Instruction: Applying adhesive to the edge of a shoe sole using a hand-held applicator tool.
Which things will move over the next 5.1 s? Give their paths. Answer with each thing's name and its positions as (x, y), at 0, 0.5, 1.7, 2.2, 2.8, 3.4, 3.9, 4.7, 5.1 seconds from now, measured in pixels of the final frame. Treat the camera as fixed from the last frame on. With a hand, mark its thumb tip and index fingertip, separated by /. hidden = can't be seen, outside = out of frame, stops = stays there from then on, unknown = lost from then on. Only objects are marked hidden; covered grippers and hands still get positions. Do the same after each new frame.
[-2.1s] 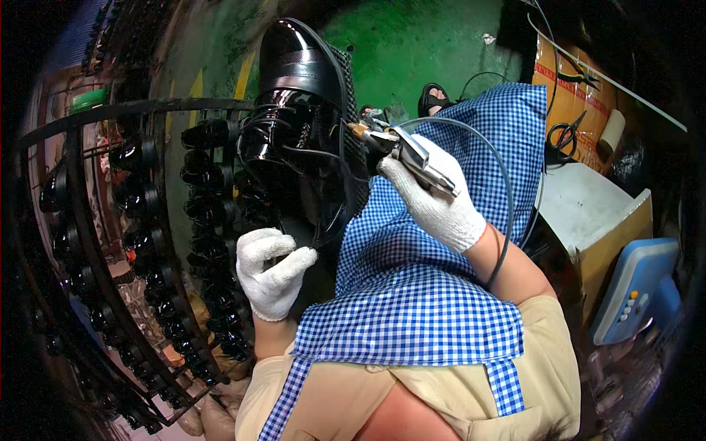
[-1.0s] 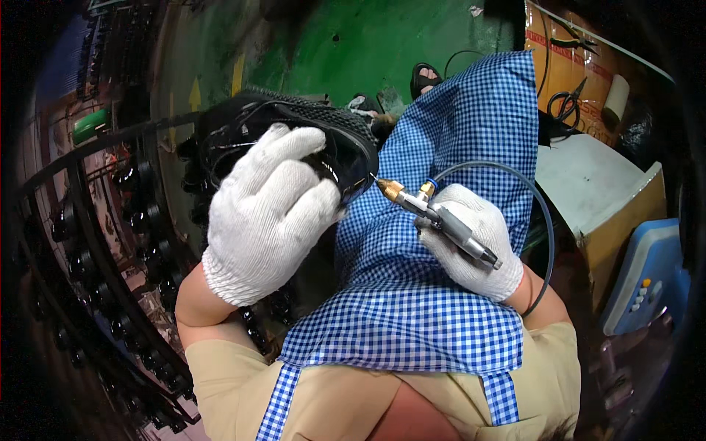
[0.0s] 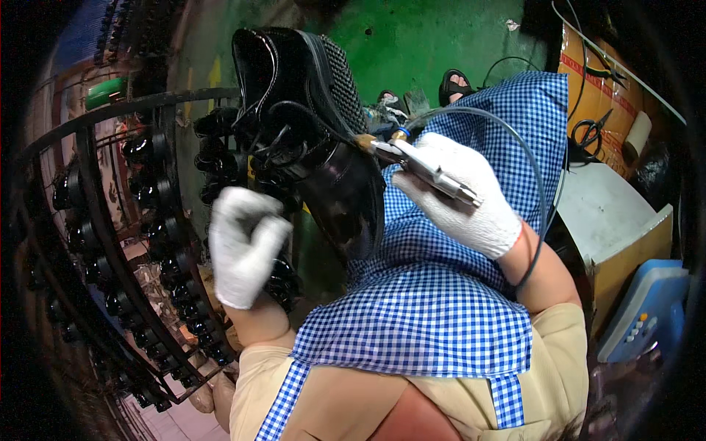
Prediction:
metal adhesive applicator gun with brass nozzle and hose: (419, 165) (459, 218) (508, 154) (433, 99) (402, 150) (434, 121) (469, 77) (516, 66) (499, 58)
glossy black lace-up shoe: (309, 141) (324, 138) (364, 106) (325, 107) (308, 129) (312, 128) (291, 252) hidden hidden
sole-shaped swivel stand with textured grey pad: (346, 99) (350, 100) hidden (355, 158) (361, 108) (330, 121) stops
left hand: (282, 220)/(268, 205) (341, 232)/(365, 216) (420, 108)/(413, 46) (356, 30)/outside (289, 28)/(254, 22) (354, 233)/(338, 220) (314, 282)/(308, 281) (271, 234)/(258, 233) (299, 260)/(297, 260)
right hand: (395, 185)/(404, 169) (439, 237)/(452, 230) (476, 161)/(486, 155) (405, 109)/(413, 97) (377, 167)/(385, 154) (416, 137)/(418, 112) (450, 91)/(462, 55) (497, 81)/(510, 44) (487, 75)/(497, 40)

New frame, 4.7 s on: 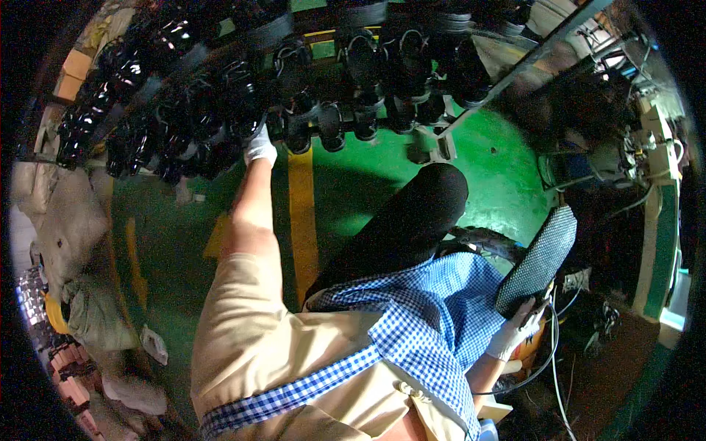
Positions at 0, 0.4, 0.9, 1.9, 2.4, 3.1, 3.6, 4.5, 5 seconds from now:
metal adhesive applicator gun with brass nozzle and hose: (541, 305) (540, 295) (520, 292) (503, 298) (495, 290) (469, 336) (512, 325) (505, 296) (486, 327)
glossy black lace-up shoe: hidden (265, 174) (440, 205) (509, 230) (496, 217) (520, 259) (547, 289) (502, 219) (507, 242)
sole-shaped swivel stand with textured grey pad: (538, 259) (538, 259) (538, 259) (538, 259) (538, 259) (523, 280) (520, 263) (514, 235) (519, 252)
left hand: (265, 135)/(258, 118) (267, 189)/(259, 182) (393, 262)/(383, 253) (432, 281)/(458, 295) (415, 277)/(439, 287) (469, 301)/(488, 307) (547, 286)/(559, 285) (511, 190)/(508, 176) (447, 275)/(480, 283)
right hand: (531, 301)/(547, 296) (533, 296)/(547, 289) (510, 284)/(521, 273) (495, 295)/(499, 292) (487, 286)/(494, 288) (461, 337)/(464, 334) (506, 320)/(509, 320) (496, 292)/(504, 289) (476, 327)/(481, 329)

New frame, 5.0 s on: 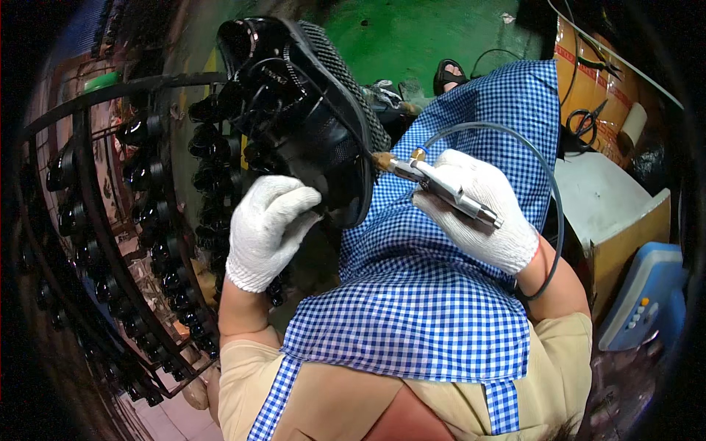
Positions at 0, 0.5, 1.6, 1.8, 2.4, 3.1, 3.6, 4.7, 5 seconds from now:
metal adhesive applicator gun with brass nozzle and hose: (437, 185) (478, 213) (400, 104) (392, 143) (434, 93) (463, 53) (519, 48) (526, 54) (488, 90)
glossy black lace-up shoe: (303, 119) (334, 124) (298, 106) (298, 112) (323, 91) (267, 242) hidden hidden hidden
sole-shaped swivel stand with textured grey pad: (344, 88) (369, 93) (349, 135) (349, 100) (328, 91) stops
left hand: (310, 215)/(316, 194) (331, 192)/(363, 126) (315, 4)/(261, 13) (303, 5)/(254, 16) (349, 216)/(334, 198) (282, 246)/(279, 245) (262, 245)/(257, 245) (277, 264)/(275, 268) (274, 272)/(267, 273)
right hand: (416, 204)/(432, 196) (457, 232)/(470, 222) (373, 119)/(378, 101) (367, 159)/(378, 147) (412, 110)/(413, 89) (446, 66)/(457, 24) (501, 63)/(512, 23) (512, 69)/(518, 33) (461, 91)/(471, 57)

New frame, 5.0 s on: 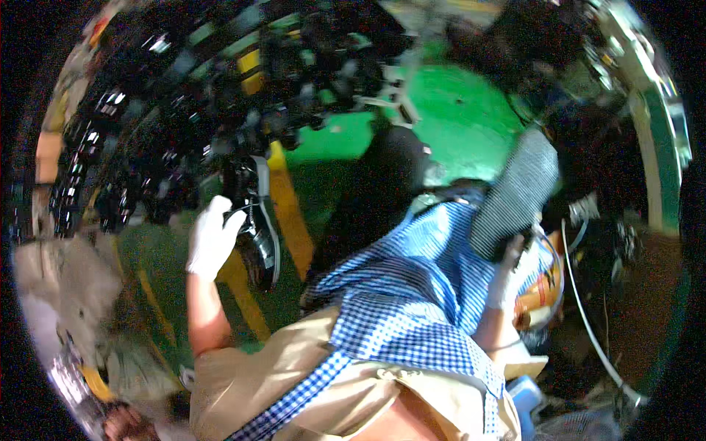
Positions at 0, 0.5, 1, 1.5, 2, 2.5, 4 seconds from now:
metal adhesive applicator gun with brass nozzle and hose: (523, 248) (501, 254) (505, 260) (492, 233) (481, 223) (498, 241) (489, 294)
glossy black lace-up shoe: (254, 220) (505, 181) (478, 170) (498, 169) (488, 174) (484, 172) (520, 209)
sole-shaped swivel stand with textured grey pad: (514, 194) (514, 194) (487, 186) (466, 211) (492, 197) (487, 200) (499, 186)
left hand: (239, 215)/(227, 208) (517, 165)/(515, 140) (483, 100)/(499, 113) (424, 212)/(447, 183) (431, 255)/(451, 245) (414, 262)/(452, 267) (484, 256)/(505, 257)
right hand: (515, 238)/(528, 226) (484, 249)/(494, 237) (489, 256)/(500, 248) (476, 230)/(484, 226) (466, 222)/(475, 220) (487, 241)/(489, 238) (482, 293)/(480, 296)

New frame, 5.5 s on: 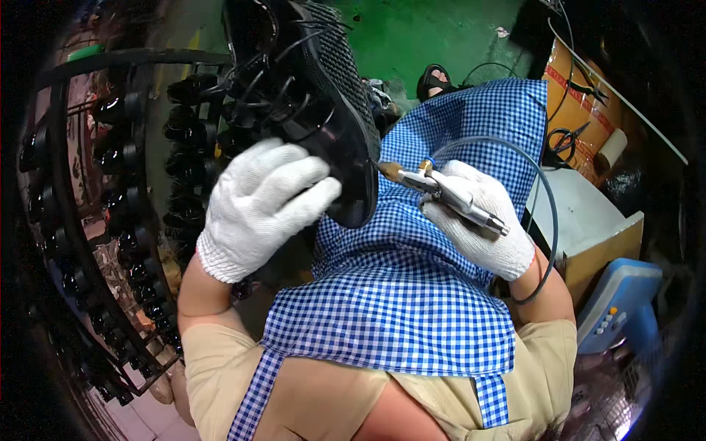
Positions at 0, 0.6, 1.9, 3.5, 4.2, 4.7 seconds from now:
metal adhesive applicator gun with brass nozzle and hose: (443, 193) (498, 204) (439, 129) (500, 56) (519, 60) (499, 45)
glossy black lace-up shoe: (303, 108) (351, 98) (295, 87) hidden hidden hidden
sole-shaped swivel stand with textured grey pad: (347, 83) (340, 56) (346, 112) (257, 128) stops
left hand: (310, 200)/(329, 187) (375, 153)/(406, 85) outside (224, 239)/(225, 239) (233, 265)/(230, 269) (263, 262)/(267, 262)
right hand: (422, 214)/(434, 207) (465, 210)/(475, 203) (409, 136)/(424, 126) (468, 62)/(487, 26) (492, 59)/(510, 24) (476, 46)/(485, 14)

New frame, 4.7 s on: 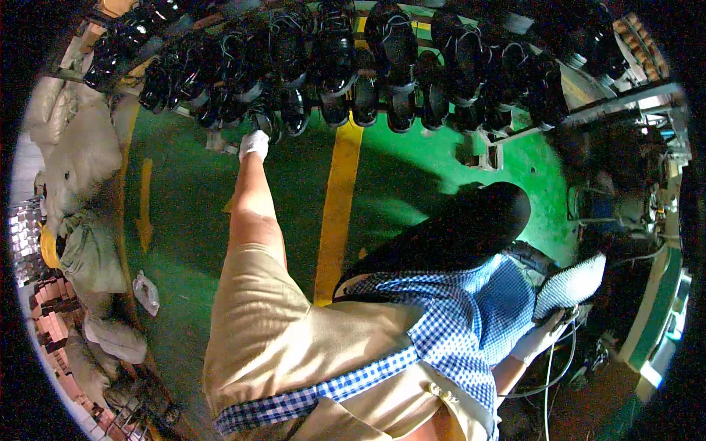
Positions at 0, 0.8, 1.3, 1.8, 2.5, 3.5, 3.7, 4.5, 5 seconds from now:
metal adhesive applicator gun with brass nozzle and hose: (563, 320) (565, 324) (556, 316) (533, 286) (529, 285) (534, 300) (534, 300) (505, 331) (507, 346)
glossy black lace-up shoe: (263, 121) (257, 106) (279, 206) (564, 226) (577, 288) (554, 251) (553, 246) (559, 286) (564, 313)
sole-shaped swivel stand with textured grey pad: (570, 286) (570, 286) (570, 286) (570, 286) (570, 286) (570, 286) (570, 286) (555, 297) (571, 304)
left hand: (263, 136)/(262, 138) (262, 114)/(261, 123) (270, 206)/(270, 195) (523, 242)/(553, 224) (534, 310)/(563, 306) (480, 292)/(503, 309) (479, 290)/(502, 308) (514, 319)/(522, 329) (535, 325)/(552, 334)
right hand: (563, 314)/(573, 307) (562, 318)/(574, 313) (557, 309)/(569, 307) (524, 278)/(540, 273) (521, 279)/(529, 281) (533, 297)/(533, 292) (531, 297)/(534, 293) (501, 333)/(500, 331) (506, 343)/(504, 343)

